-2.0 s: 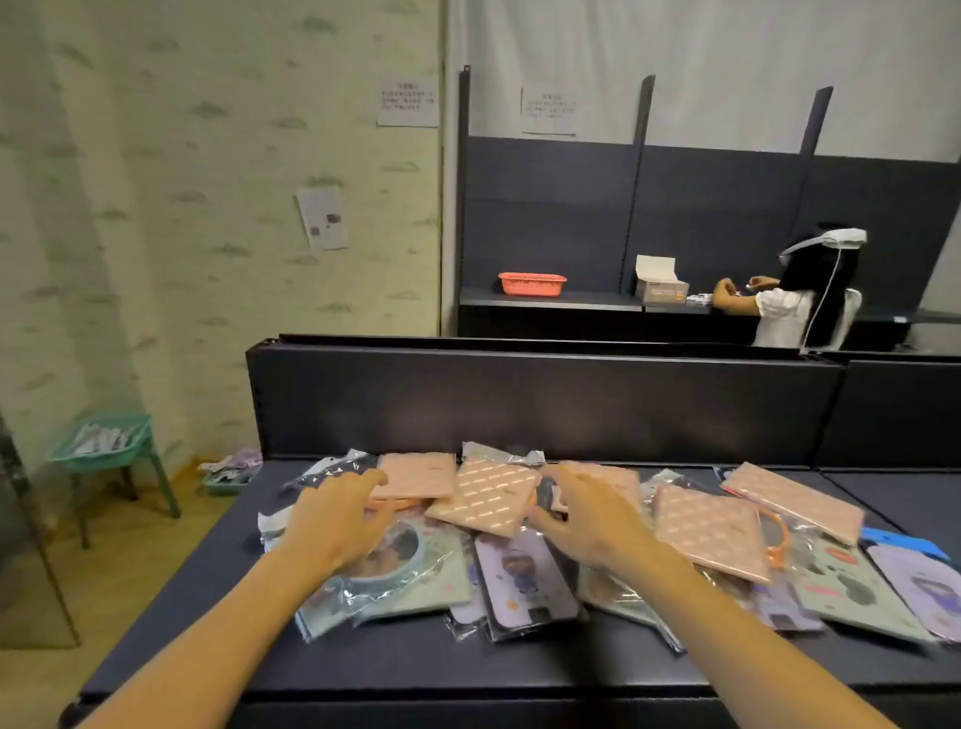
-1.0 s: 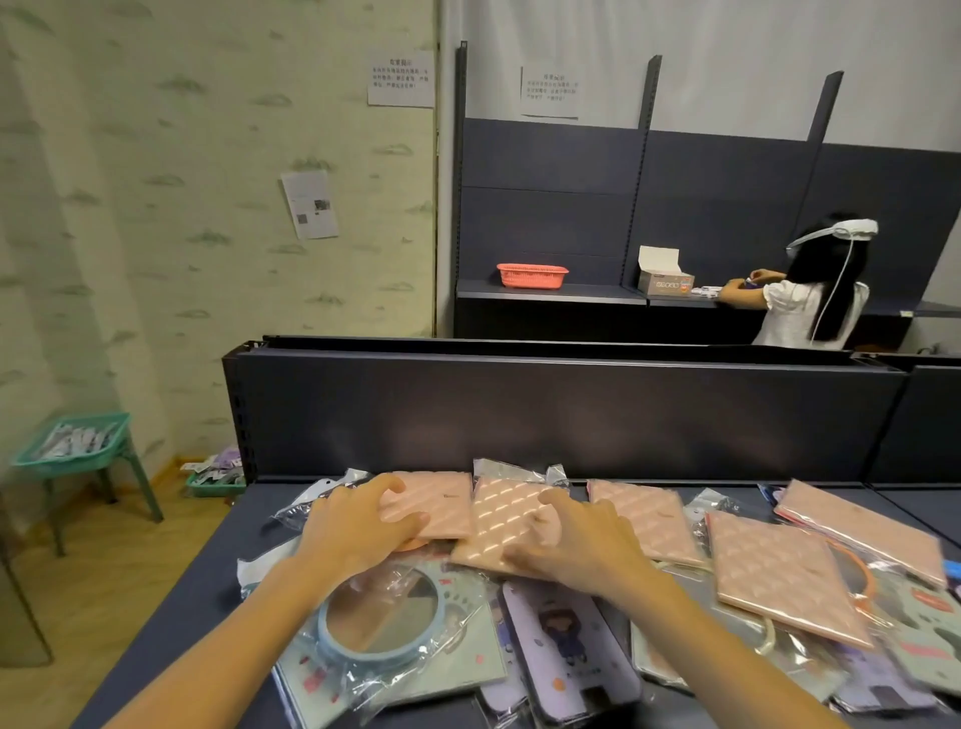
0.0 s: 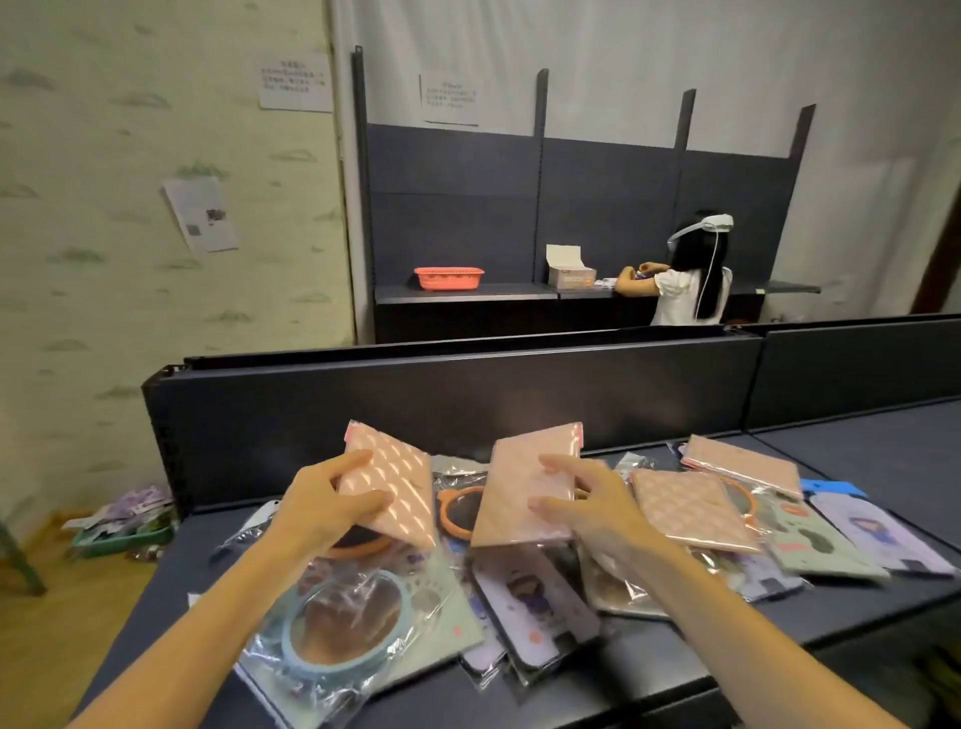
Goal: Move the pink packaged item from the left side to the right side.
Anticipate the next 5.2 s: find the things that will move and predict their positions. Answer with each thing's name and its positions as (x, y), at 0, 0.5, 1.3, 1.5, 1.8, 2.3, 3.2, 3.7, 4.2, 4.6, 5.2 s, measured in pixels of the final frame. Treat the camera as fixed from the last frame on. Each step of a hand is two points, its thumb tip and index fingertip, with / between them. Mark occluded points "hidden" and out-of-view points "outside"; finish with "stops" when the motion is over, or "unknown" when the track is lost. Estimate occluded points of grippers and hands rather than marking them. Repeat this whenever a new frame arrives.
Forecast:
pink quilted packet: (387, 484) (545, 485) (885, 497) (909, 474) (915, 449) outside outside outside outside outside outside
pink quilted packet: (529, 486) (737, 496) outside outside outside outside outside outside outside outside outside
left hand: (388, 497)/(373, 452) (550, 511)/(532, 451) (940, 516)/(897, 460) (959, 488)/(916, 441) (959, 460)/(920, 420) outside outside outside outside outside outside
right hand: (528, 503)/(535, 458) (735, 506)/(730, 469) outside outside outside outside outside outside outside outside outside

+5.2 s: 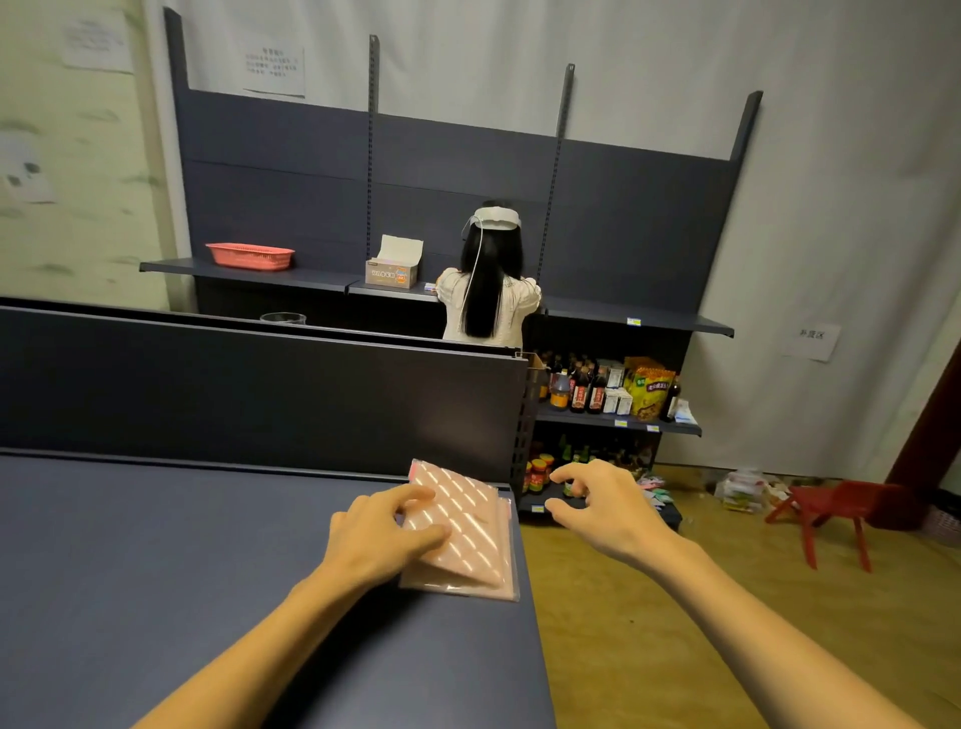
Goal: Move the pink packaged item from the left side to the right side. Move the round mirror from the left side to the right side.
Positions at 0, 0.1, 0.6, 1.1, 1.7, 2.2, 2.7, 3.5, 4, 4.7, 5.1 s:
left hand: (447, 524)/(433, 491) (449, 534)/(433, 500) (313, 507)/(313, 460) outside/(29, 476) outside outside outside outside outside outside outside
right hand: (543, 493)/(546, 466) (532, 492)/(533, 464) (409, 471)/(409, 425) (133, 489)/(154, 428) outside outside outside outside outside outside outside

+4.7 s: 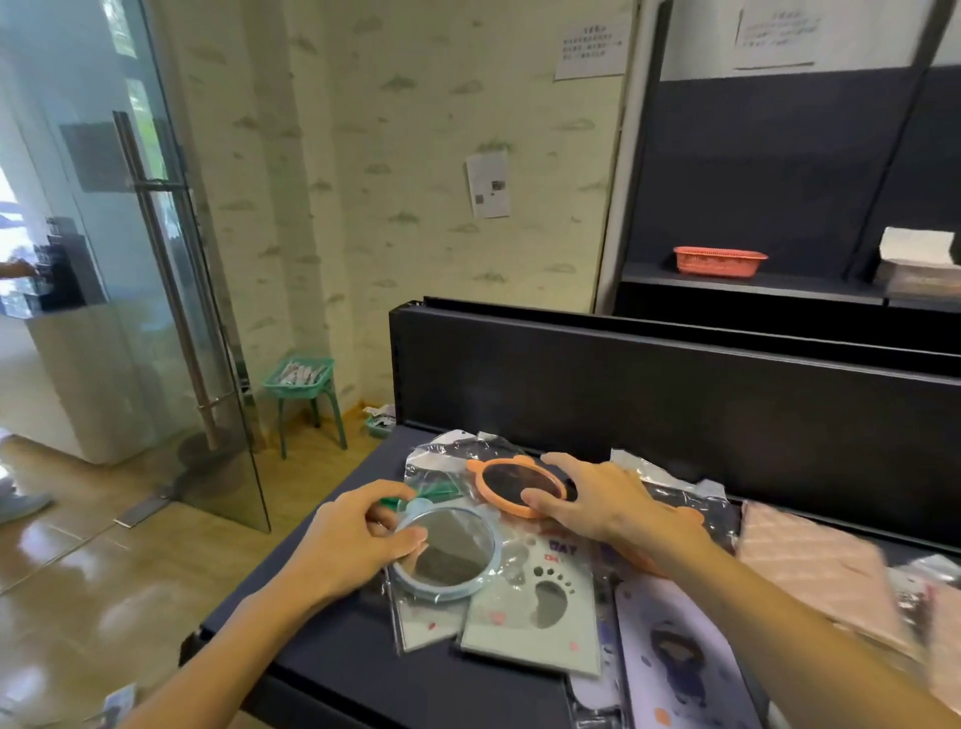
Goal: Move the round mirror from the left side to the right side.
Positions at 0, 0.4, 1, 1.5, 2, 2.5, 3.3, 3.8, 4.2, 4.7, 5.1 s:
blue round mirror in bag: (446, 549) (429, 541) (401, 564) (419, 548) outside outside outside hidden hidden hidden hidden
orange round mirror in bag: (520, 486) (500, 490) (491, 542) (615, 622) outside hidden hidden hidden hidden hidden hidden
left hand: (424, 537)/(419, 502) (410, 525)/(406, 488) (372, 535)/(389, 516) (402, 556)/(422, 486) outside unknown
right hand: (522, 488)/(535, 454) (482, 508)/(508, 470) (485, 569)/(513, 541) (619, 638)/(656, 577) outside unknown

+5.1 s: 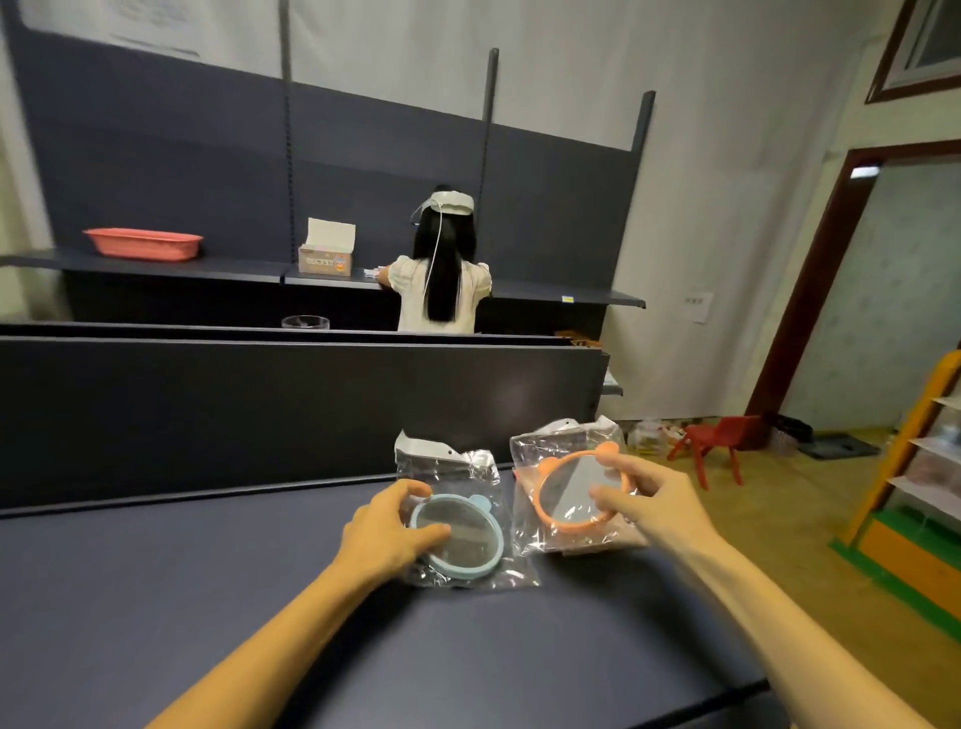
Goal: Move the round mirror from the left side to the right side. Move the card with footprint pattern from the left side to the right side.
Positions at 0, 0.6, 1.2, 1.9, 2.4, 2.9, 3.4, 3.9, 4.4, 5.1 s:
orange round mirror in bag: (580, 490) (531, 490) (489, 529) (299, 546) stops
left hand: (453, 532)/(436, 499) (439, 517)/(414, 486) (365, 540)/(352, 503) outside outside outside unknown
right hand: (586, 498)/(593, 460) (539, 494)/(543, 454) (494, 514)/(499, 471) (0, 557)/(55, 461) outside outside unknown

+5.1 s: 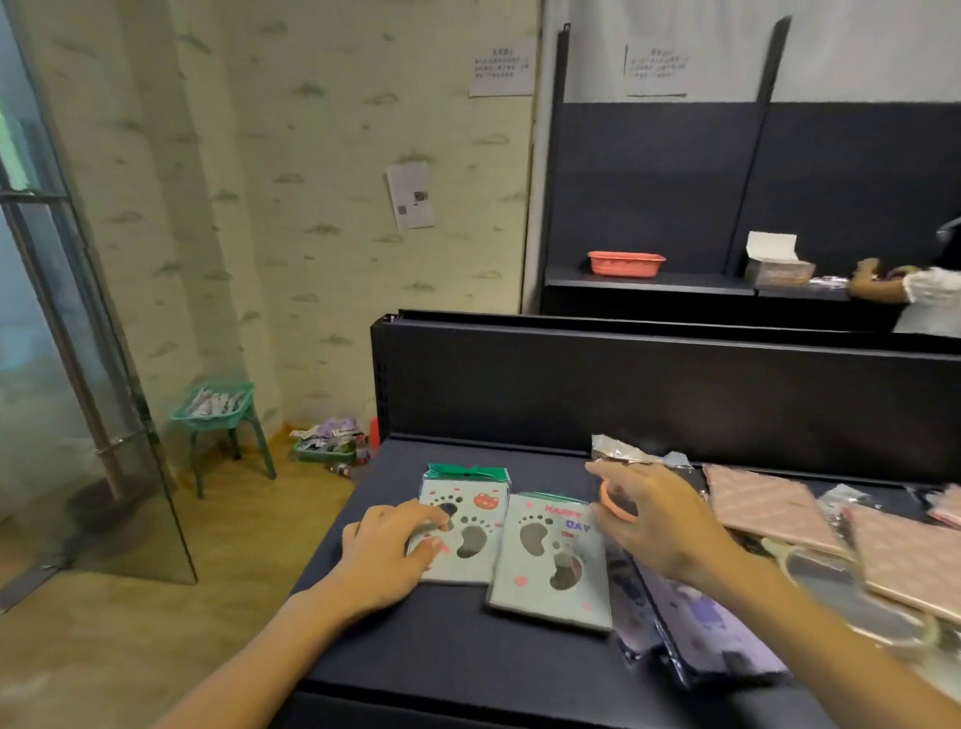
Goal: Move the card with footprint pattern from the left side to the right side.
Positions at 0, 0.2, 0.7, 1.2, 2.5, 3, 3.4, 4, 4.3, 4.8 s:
green footprint card: (459, 526) (455, 533) (437, 532) (451, 537) (607, 614) outside outside outside outside outside
purple cartoon character card: (709, 619) (709, 619) (681, 592) (690, 598) (922, 709) outside outside outside outside outside
left hand: (437, 536)/(451, 529) (421, 538)/(442, 526) (402, 536)/(426, 512) (428, 550)/(435, 501) (576, 638)/(583, 550) outside outside outside outside outside
right hand: (592, 502)/(583, 457) (607, 523)/(599, 482) (663, 616)/(667, 574) (665, 618)/(698, 598) outside/(931, 689) outside outside outside outside outside

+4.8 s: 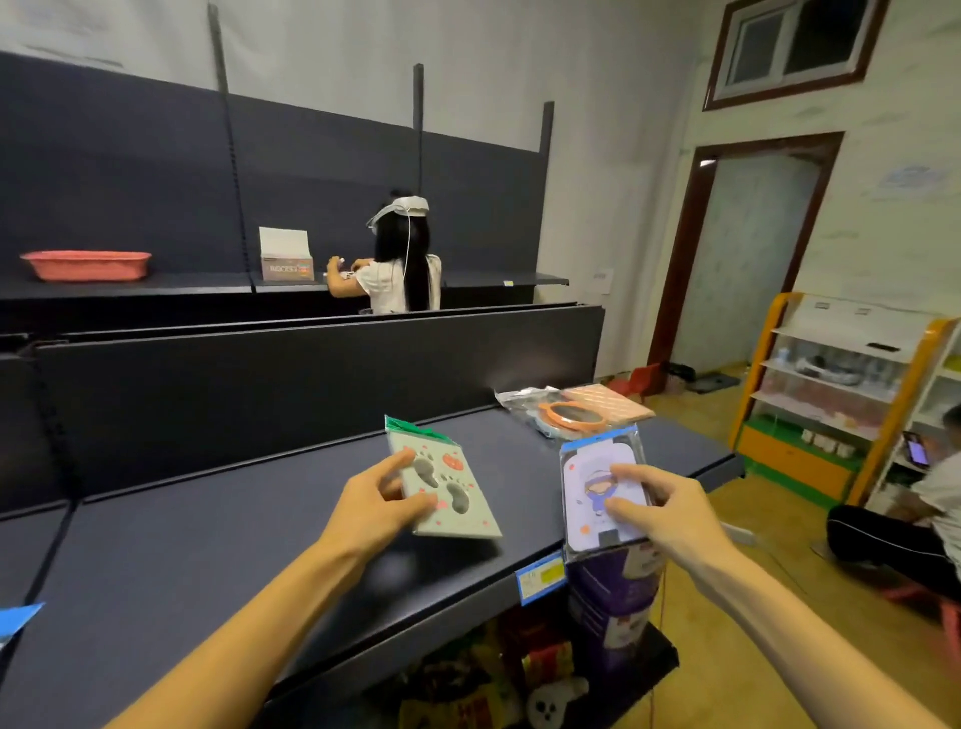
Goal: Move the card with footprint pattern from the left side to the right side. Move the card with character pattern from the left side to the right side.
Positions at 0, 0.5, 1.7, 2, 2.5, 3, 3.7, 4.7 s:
green footprint card: (440, 481) (477, 441) (496, 427) (496, 427) (496, 427) (496, 427) (496, 427) hidden
purple cartoon character card: (604, 491) (581, 416) (501, 402) (454, 428) (447, 450) (449, 457) (449, 457) hidden
left hand: (431, 502)/(410, 456) (475, 456)/(453, 422) (458, 441)/(422, 418) (407, 448)/(377, 425) (389, 465)/(370, 435) (383, 485)/(342, 467) outside unknown
right hand: (606, 503)/(606, 472) (585, 425)/(581, 399) (506, 414)/(496, 389) (457, 439)/(447, 411) (455, 447)/(450, 423) (418, 430)/(399, 394) (98, 592)/(50, 521) outside

